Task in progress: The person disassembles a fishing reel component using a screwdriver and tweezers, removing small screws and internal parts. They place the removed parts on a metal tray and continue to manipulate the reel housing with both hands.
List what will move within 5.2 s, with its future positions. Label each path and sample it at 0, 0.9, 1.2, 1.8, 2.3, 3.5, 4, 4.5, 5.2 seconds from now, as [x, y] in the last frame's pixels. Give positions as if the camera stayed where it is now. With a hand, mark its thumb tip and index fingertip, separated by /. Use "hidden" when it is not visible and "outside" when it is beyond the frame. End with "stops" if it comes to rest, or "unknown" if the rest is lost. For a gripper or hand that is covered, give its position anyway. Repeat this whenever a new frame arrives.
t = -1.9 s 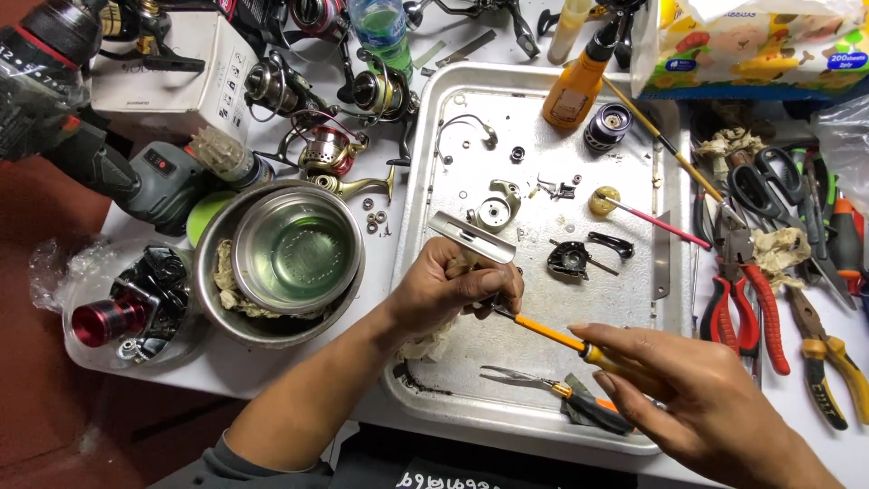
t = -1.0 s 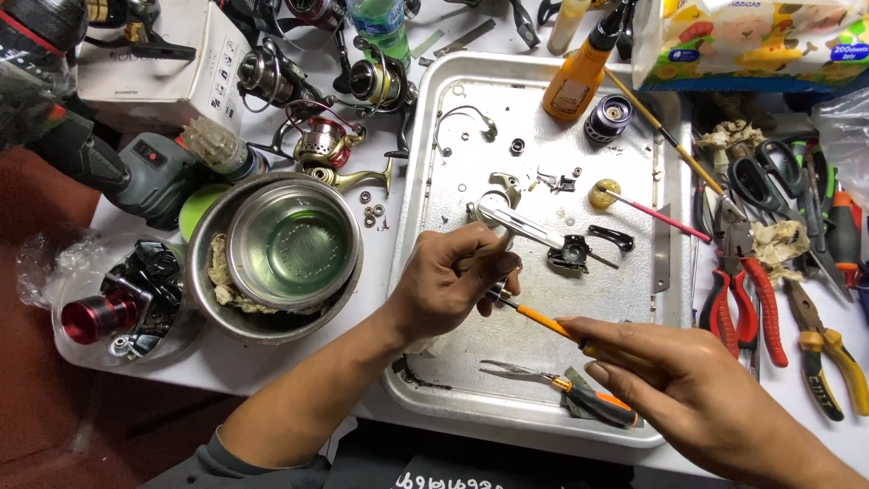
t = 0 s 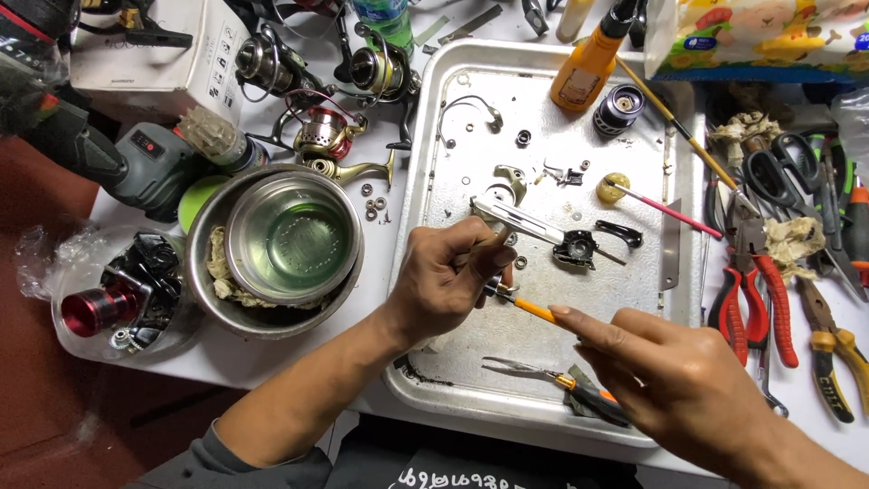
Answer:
silver fishing reel housing: [494, 247] [495, 241] [492, 231] [489, 228] [487, 220] [474, 212] [469, 210] [469, 209] [473, 216]
yellow-handled screwdriver with orange shaft: [584, 330] [588, 318] [587, 317] [586, 304] [576, 315] [576, 288] [584, 293] [580, 283] [577, 302]
left hand: [507, 256]/[507, 274] [505, 247]/[502, 264] [501, 228]/[499, 248] [502, 225]/[492, 252] [496, 220]/[497, 241] [485, 207]/[481, 239] [504, 238]/[495, 234] [501, 235]/[493, 232] [500, 242]/[491, 235]
right hand: [586, 360]/[556, 314] [600, 325]/[550, 298] [595, 363]/[559, 296] [587, 305]/[538, 275] [574, 325]/[535, 312] [561, 289]/[551, 280] [609, 332]/[580, 243] [573, 292]/[568, 288] [576, 305]/[552, 315]

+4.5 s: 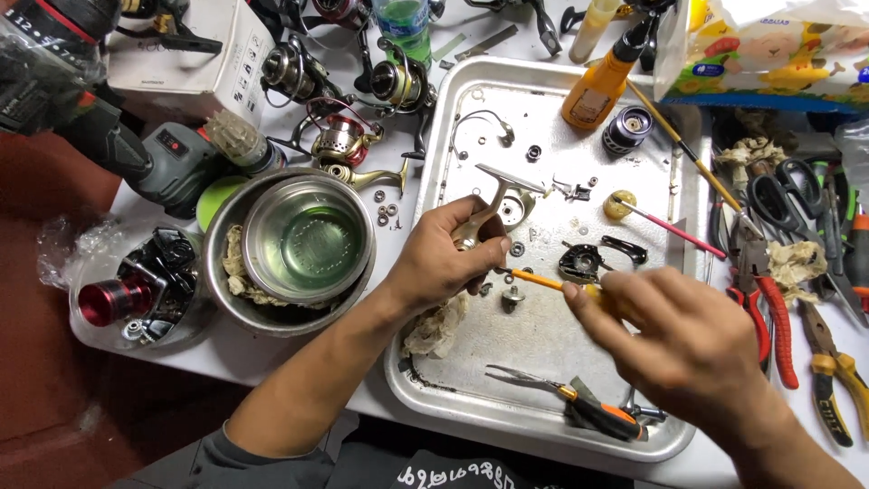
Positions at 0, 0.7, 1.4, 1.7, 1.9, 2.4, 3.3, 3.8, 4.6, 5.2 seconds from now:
yellow-handled screwdriver with orange shaft: [587, 293] [582, 313] [589, 309] [584, 311] [585, 299] [590, 307] [591, 295] [591, 292] [617, 295] [598, 307]
right hand: [580, 302]/[575, 297] [581, 316]/[557, 326] [599, 340]/[569, 273] [580, 316]/[555, 300] [580, 313]/[567, 289] [611, 330]/[578, 276] [590, 314]/[610, 288] [597, 279]/[595, 287] [607, 313]/[614, 286] [593, 329]/[596, 303]

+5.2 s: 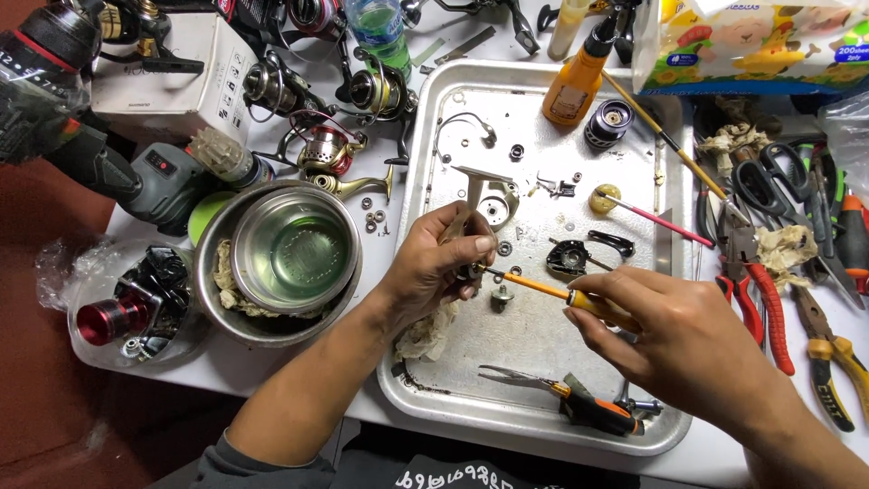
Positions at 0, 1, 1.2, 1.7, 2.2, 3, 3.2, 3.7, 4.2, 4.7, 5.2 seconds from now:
right hand: [573, 321]/[575, 295] [570, 335]/[546, 261] [581, 333]/[557, 267] [570, 321]/[556, 299] [556, 328]/[533, 295] [578, 313]/[536, 280] [586, 352]/[543, 279] [561, 300]/[532, 284] [573, 330]/[537, 293] [552, 323]/[529, 285] [589, 328]/[538, 272]

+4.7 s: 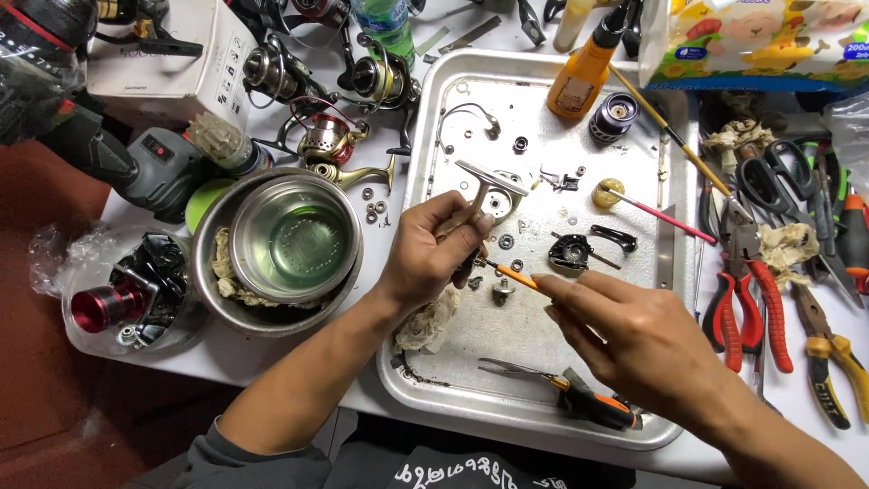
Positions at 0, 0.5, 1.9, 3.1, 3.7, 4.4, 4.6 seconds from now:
silver fishing reel housing: [471, 216] [469, 210] [466, 208] [454, 207] [465, 209] [454, 206] [452, 201]
yellow-handled screwdriver with orange shaft: [566, 297] [569, 294] [564, 289] [576, 280] [572, 290] [563, 293] [553, 292]
left hand: [489, 226]/[475, 239] [490, 219]/[479, 228] [482, 215]/[479, 226] [471, 206]/[467, 221] [482, 214]/[471, 226] [470, 214]/[462, 227] [470, 206]/[463, 217]
right hand: [556, 316]/[534, 277] [593, 321]/[543, 263] [562, 299]/[544, 277] [590, 310]/[575, 265] [585, 318]/[570, 274] [578, 318]/[566, 283] [563, 312]/[554, 277]

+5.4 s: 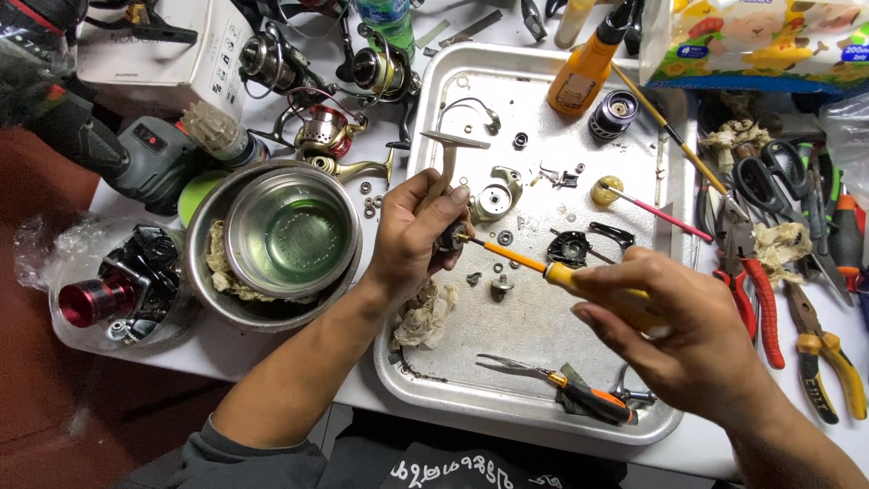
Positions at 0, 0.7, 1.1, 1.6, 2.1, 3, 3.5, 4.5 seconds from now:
yellow-handled screwdriver with orange shaft: [565, 277] [568, 276] [570, 277] [572, 274] [573, 283] [581, 271] [585, 268] [590, 263]
left hand: [465, 193]/[455, 204] [468, 197]/[461, 204] [470, 199]/[463, 208] [469, 198]/[466, 205] [472, 198]/[465, 206] [475, 199]/[469, 211] [475, 198]/[470, 209] [491, 218]/[479, 215]
right hand: [580, 318]/[581, 287] [632, 284]/[625, 262] [641, 291]/[638, 257] [612, 297]/[644, 252] [596, 319]/[629, 255] [644, 302]/[647, 230] [616, 293]/[646, 228] [623, 284]/[639, 252]

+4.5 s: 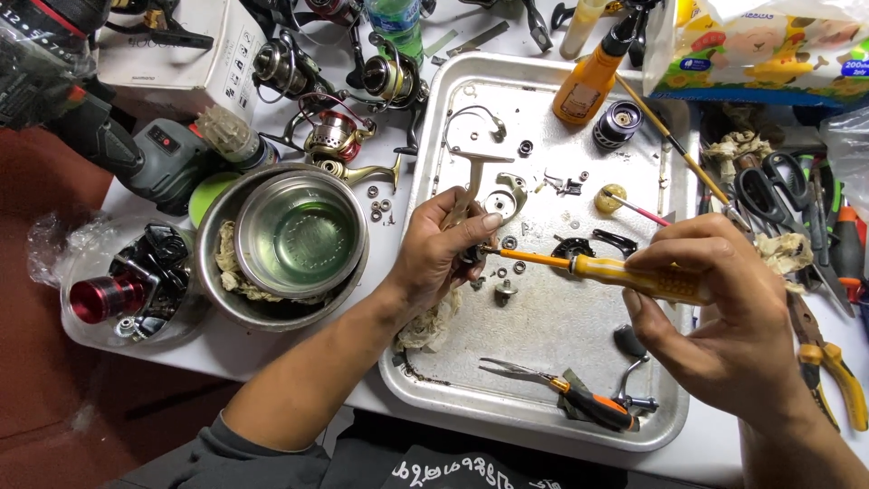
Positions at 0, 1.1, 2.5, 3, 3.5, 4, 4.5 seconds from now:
silver fishing reel housing: [467, 205] [465, 205] [464, 204] [469, 214] [449, 202] [422, 183] [419, 181]
yellow-handled screwdriver with orange shaft: [593, 269] [592, 275] [633, 272] [532, 283] [548, 264] [569, 239] [564, 237]
left hand: [497, 224]/[485, 221] [493, 223]/[479, 220] [493, 220]/[482, 216] [505, 222]/[486, 235] [480, 201]/[470, 213] [448, 177]/[437, 190] [447, 177]/[436, 190]
right hand: [626, 290]/[642, 259] [632, 313]/[656, 254] [688, 276]/[697, 244] [504, 268]/[497, 251] [520, 258]/[514, 248] [494, 273]/[502, 269] [498, 269]/[501, 266]

